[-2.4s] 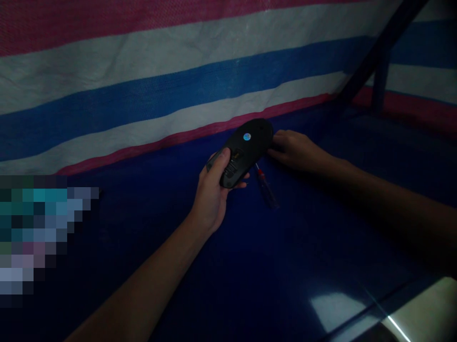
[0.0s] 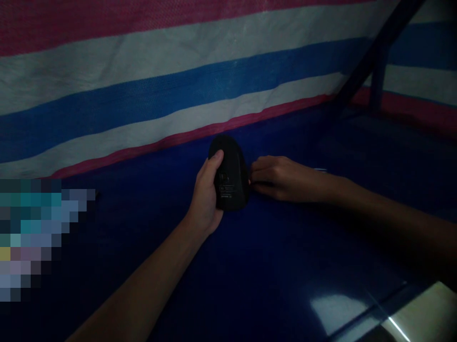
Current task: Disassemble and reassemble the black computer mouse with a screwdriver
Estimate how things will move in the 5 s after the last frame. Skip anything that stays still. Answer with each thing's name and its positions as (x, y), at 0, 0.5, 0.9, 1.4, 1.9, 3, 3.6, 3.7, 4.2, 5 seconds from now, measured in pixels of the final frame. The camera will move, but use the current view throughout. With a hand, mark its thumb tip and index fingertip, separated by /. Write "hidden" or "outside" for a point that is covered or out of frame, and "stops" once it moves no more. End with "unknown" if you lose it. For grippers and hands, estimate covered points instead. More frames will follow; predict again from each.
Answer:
black computer mouse (base): (228, 174) (232, 181) (244, 205) (254, 204) (256, 207) (258, 210) (247, 217) stops
screwdriver with clear and red handle: (321, 171) (321, 171) hidden hidden hidden hidden (297, 176) (294, 172) (288, 147) (306, 142)
left hand: (224, 149)/(234, 156) (226, 151)/(236, 158) (252, 166)/(254, 161) (247, 166)/(253, 154) (250, 164)/(261, 164) (254, 169)/(260, 168) (250, 174)/(256, 174) (252, 176)/(259, 178) (251, 167)/(255, 176) (253, 173)/(255, 178)
right hand: (254, 187)/(252, 191) (253, 181)/(253, 186) (257, 160)/(257, 165) (257, 172)/(256, 174) (258, 172)/(257, 176) (255, 173)/(261, 170) (303, 179)/(303, 179) (300, 177)/(298, 182) (296, 147)/(289, 147) (283, 154)/(283, 118)

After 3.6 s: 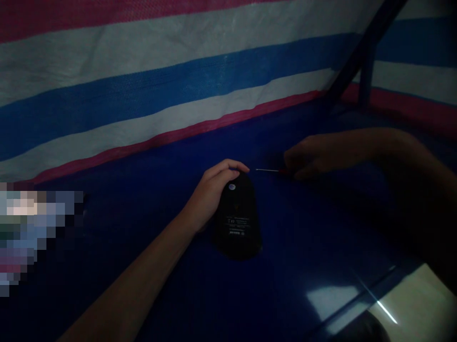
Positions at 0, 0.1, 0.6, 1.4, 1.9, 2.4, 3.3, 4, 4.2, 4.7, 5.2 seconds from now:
black computer mouse (base): (238, 215) (238, 216) (238, 214) (241, 214) (240, 216) (242, 217) (247, 219) (244, 219) stops
screwdriver with clear and red handle: (287, 172) (284, 169) (275, 143) (286, 137) (285, 134) (280, 142) (277, 134) (258, 131) (257, 133) (268, 140) (291, 138)
left hand: (241, 172)/(247, 171) (243, 173)/(249, 175) (241, 164)/(246, 173) (243, 171)/(246, 175) (244, 173)/(247, 175) (244, 174)/(249, 176) (249, 170)/(247, 177) (247, 173)/(239, 181) (247, 171)/(239, 180) (243, 169)/(243, 184) (248, 177)/(246, 182)
right hand: (294, 174)/(294, 175) (291, 173)/(289, 178) (285, 143)/(278, 143) (271, 150)/(269, 114) (272, 144)/(274, 111) (269, 151)/(267, 123) (259, 141)/(278, 83) (239, 170)/(239, 158) (239, 169)/(242, 174) (236, 167)/(246, 175) (245, 156)/(252, 166)

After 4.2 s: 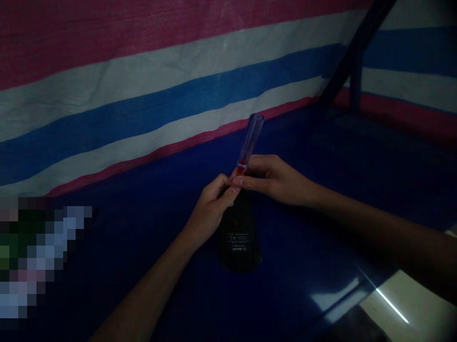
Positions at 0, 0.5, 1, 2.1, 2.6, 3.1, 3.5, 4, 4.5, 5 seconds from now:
black computer mouse (base): (239, 231) (237, 230) (237, 231) (204, 206) (219, 206) (224, 181) (216, 182) (194, 192) (202, 185) (225, 194)
black mouse top cover: hidden hidden hidden (213, 205) (218, 194) (223, 170) (227, 165) (230, 175) (236, 178) (235, 176)
small mouse circuit board: hidden hidden hidden hidden hidden hidden (214, 179) (191, 183) (200, 178) (227, 179)
screwdriver with clear and red handle: (247, 152) (256, 154) (278, 151) (246, 177) stops
left hand: (241, 185)/(235, 192) (237, 182)/(238, 195) (242, 190)/(241, 193) (202, 180)/(204, 174) (225, 185)/(237, 183) (206, 176)/(227, 171) (200, 170)/(218, 166) (167, 176)/(201, 163) (181, 168)/(217, 171) (217, 177)/(240, 179)
right hand: (232, 185)/(236, 188) (230, 182)/(240, 188) (237, 172)/(244, 181) (236, 215)/(214, 179) (228, 219)/(214, 167) (225, 198)/(222, 158) (231, 174)/(229, 155) (230, 185)/(226, 163) (235, 188)/(222, 168) (234, 198)/(224, 164)

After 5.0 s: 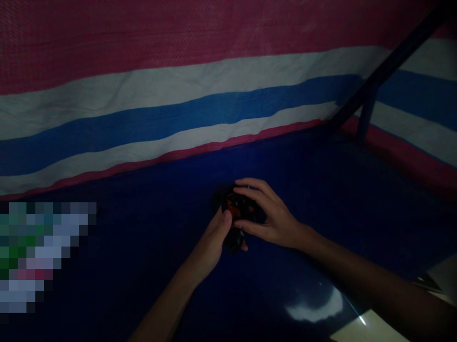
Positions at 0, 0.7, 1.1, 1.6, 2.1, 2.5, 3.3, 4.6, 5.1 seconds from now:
black computer mouse (base): (230, 220) (203, 210) (203, 211) (205, 210) (217, 221) (232, 232) (230, 234) (232, 237) (208, 223)
small mouse circuit board: (234, 206) (261, 181) (262, 182) (269, 176) (256, 197) (256, 204) (236, 226) (234, 223) (210, 210)
left hand: (226, 206)/(245, 203) (188, 190)/(217, 191) (188, 190)/(218, 192) (185, 189)/(218, 188) (214, 198)/(225, 197) (234, 210)/(231, 192) (226, 202)/(234, 194) (239, 226)/(231, 193) (210, 205)/(205, 183)
right hand: (238, 225)/(233, 194) (266, 166)/(254, 164) (260, 173)/(251, 172) (268, 180)/(256, 175) (255, 188)/(242, 176) (254, 204)/(254, 189) (236, 229)/(234, 212) (241, 219)/(235, 205) (239, 216)/(229, 196)

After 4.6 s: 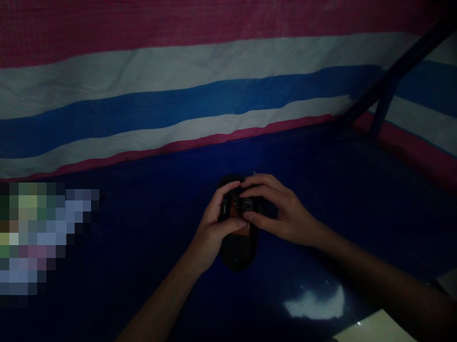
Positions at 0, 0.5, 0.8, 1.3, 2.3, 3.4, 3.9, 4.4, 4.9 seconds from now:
black computer mouse (base): (237, 228) (213, 213) (207, 208) (199, 207) (213, 212) (215, 211) (214, 212) (218, 215) (218, 217)
black mouse top cover: hidden (245, 193) (245, 184) (203, 201) (218, 208) (218, 208) (215, 210) (219, 213) (219, 216)
small mouse circuit board: (240, 215) (214, 200) (208, 199) hidden hidden hidden hidden hidden hidden
left hand: (244, 217)/(237, 184) (215, 195)/(211, 172) (195, 180)/(202, 168) (178, 180)/(194, 175) (198, 183)/(216, 181) (197, 184)/(217, 182) (200, 182)/(218, 182) (205, 181)/(222, 184) (205, 182)/(224, 185)
right hand: (247, 210)/(241, 196) (244, 208)/(234, 188) (245, 196)/(243, 170) (200, 219)/(196, 190) (207, 219)/(211, 189) (208, 218)/(211, 187) (196, 232)/(209, 188) (212, 265)/(195, 237) (213, 259)/(195, 239)

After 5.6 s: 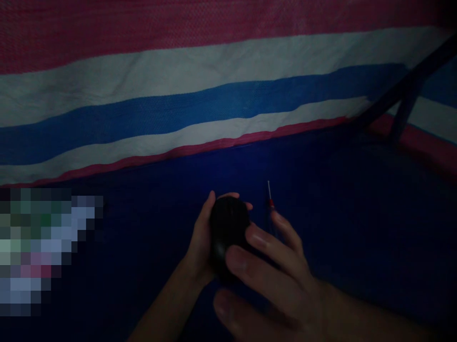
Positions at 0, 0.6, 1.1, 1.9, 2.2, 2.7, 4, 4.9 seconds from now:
black computer mouse (base): (230, 234) (225, 230) (225, 225) (256, 202) (248, 240) (239, 257) stops
black mouse top cover: (230, 232) (226, 228) (225, 223) hidden hidden hidden hidden hidden
left hand: (217, 192)/(236, 197) (215, 192)/(233, 196) (212, 193)/(231, 188) (239, 213)/(236, 198) (262, 231)/(256, 207) (249, 210)/(249, 217) stops
right hand: (226, 301)/(209, 275) (211, 278)/(202, 232) (219, 265)/(195, 243) (271, 184)/(273, 168) (260, 198)/(241, 199) (263, 183)/(268, 171) (259, 199)/(252, 200) (262, 204)/(263, 210)

